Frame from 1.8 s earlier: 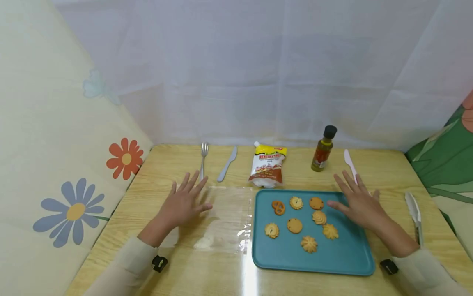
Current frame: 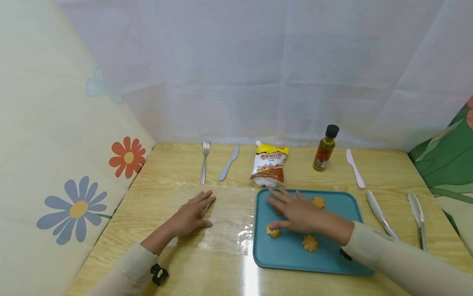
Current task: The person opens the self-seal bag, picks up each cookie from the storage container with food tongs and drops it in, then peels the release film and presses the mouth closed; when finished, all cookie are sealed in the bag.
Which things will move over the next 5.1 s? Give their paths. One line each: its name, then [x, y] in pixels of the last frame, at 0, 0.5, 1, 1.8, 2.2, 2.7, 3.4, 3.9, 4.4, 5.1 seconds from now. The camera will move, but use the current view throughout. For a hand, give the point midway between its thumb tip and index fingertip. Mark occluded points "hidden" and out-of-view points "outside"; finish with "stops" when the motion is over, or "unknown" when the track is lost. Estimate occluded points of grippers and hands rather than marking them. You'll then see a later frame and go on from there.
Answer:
right hand: [251, 209] [238, 218] [236, 222] unknown

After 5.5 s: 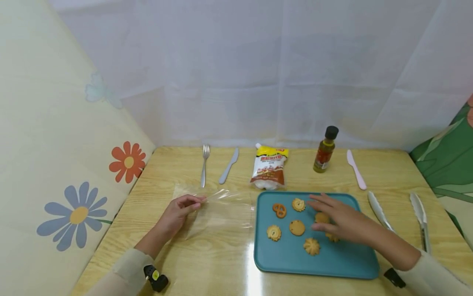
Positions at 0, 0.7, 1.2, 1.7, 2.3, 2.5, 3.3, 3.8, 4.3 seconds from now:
white-tipped metal food tongs: [412, 238] [412, 238] [412, 238] [412, 240] [412, 240] [411, 240] [394, 221] [374, 218] [347, 215]
right hand: [293, 212] [342, 211] [384, 213] [387, 218] [387, 219] [388, 219] [373, 211] [356, 211] [331, 214]

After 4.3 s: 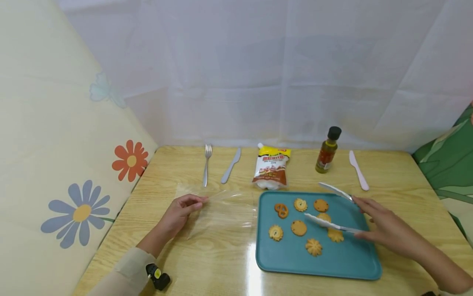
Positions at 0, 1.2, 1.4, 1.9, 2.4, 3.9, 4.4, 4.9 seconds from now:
white-tipped metal food tongs: [350, 215] [315, 212] [314, 212] [313, 211] [310, 211] [272, 208] [259, 209] [248, 211]
brown pretzel-shaped cookie: [282, 210] [282, 210] [281, 208] [282, 207] [279, 206] [243, 209] [229, 212] [220, 216]
right hand: [333, 214] [297, 209] [296, 210] [294, 210] [293, 208] [257, 207] [242, 209] [233, 211]

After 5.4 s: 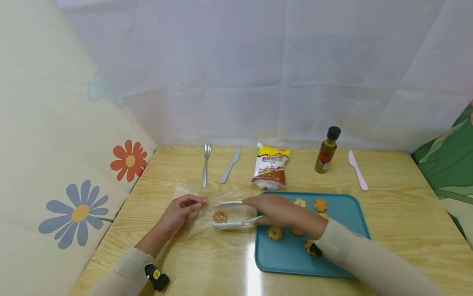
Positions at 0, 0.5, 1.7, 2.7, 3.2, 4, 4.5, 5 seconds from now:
white-tipped metal food tongs: [248, 211] [260, 208] [308, 215] [311, 230] [311, 229] [309, 223] [299, 216] [288, 209]
pale ring-shaped butter cookie: [275, 234] [275, 234] [275, 234] [275, 234] [275, 232] [273, 225] [266, 220] [255, 214]
right hand: [232, 211] [245, 207] [290, 212] [291, 228] [292, 227] [290, 222] [282, 216] [271, 210]

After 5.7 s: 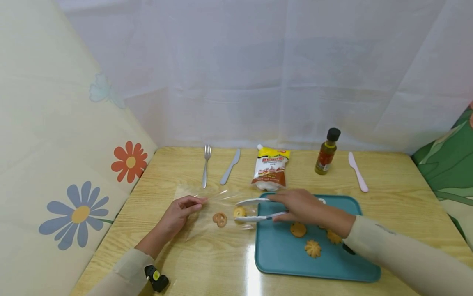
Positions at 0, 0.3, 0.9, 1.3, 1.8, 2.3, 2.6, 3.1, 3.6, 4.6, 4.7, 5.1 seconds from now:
white-tipped metal food tongs: [271, 208] [263, 209] [253, 210] [253, 211] [259, 209] [273, 208] [284, 208] [297, 211] [309, 214] [329, 210] stops
pale ring-shaped butter cookie: [240, 214] [232, 214] [223, 217] stops
right hand: [255, 208] [246, 208] [236, 210] [236, 210] [243, 209] [257, 207] [267, 207] [279, 210] [292, 211] [310, 207] stops

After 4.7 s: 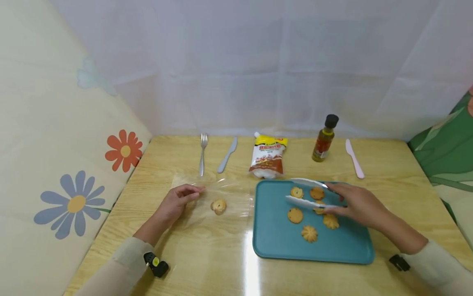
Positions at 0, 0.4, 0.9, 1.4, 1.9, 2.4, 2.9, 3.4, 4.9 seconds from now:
white-tipped metal food tongs: [327, 198] [329, 199] [330, 199] [331, 198] [331, 199] [334, 198] [329, 197] [309, 196] [251, 199]
pale ring-shaped butter cookie: [297, 193] [297, 193] [297, 193] [297, 193] [299, 194] [300, 193] [294, 192] [276, 193] [221, 204]
right hand: [308, 195] [309, 196] [311, 198] [310, 197] [311, 198] [313, 198] [308, 197] [291, 195] [234, 198]

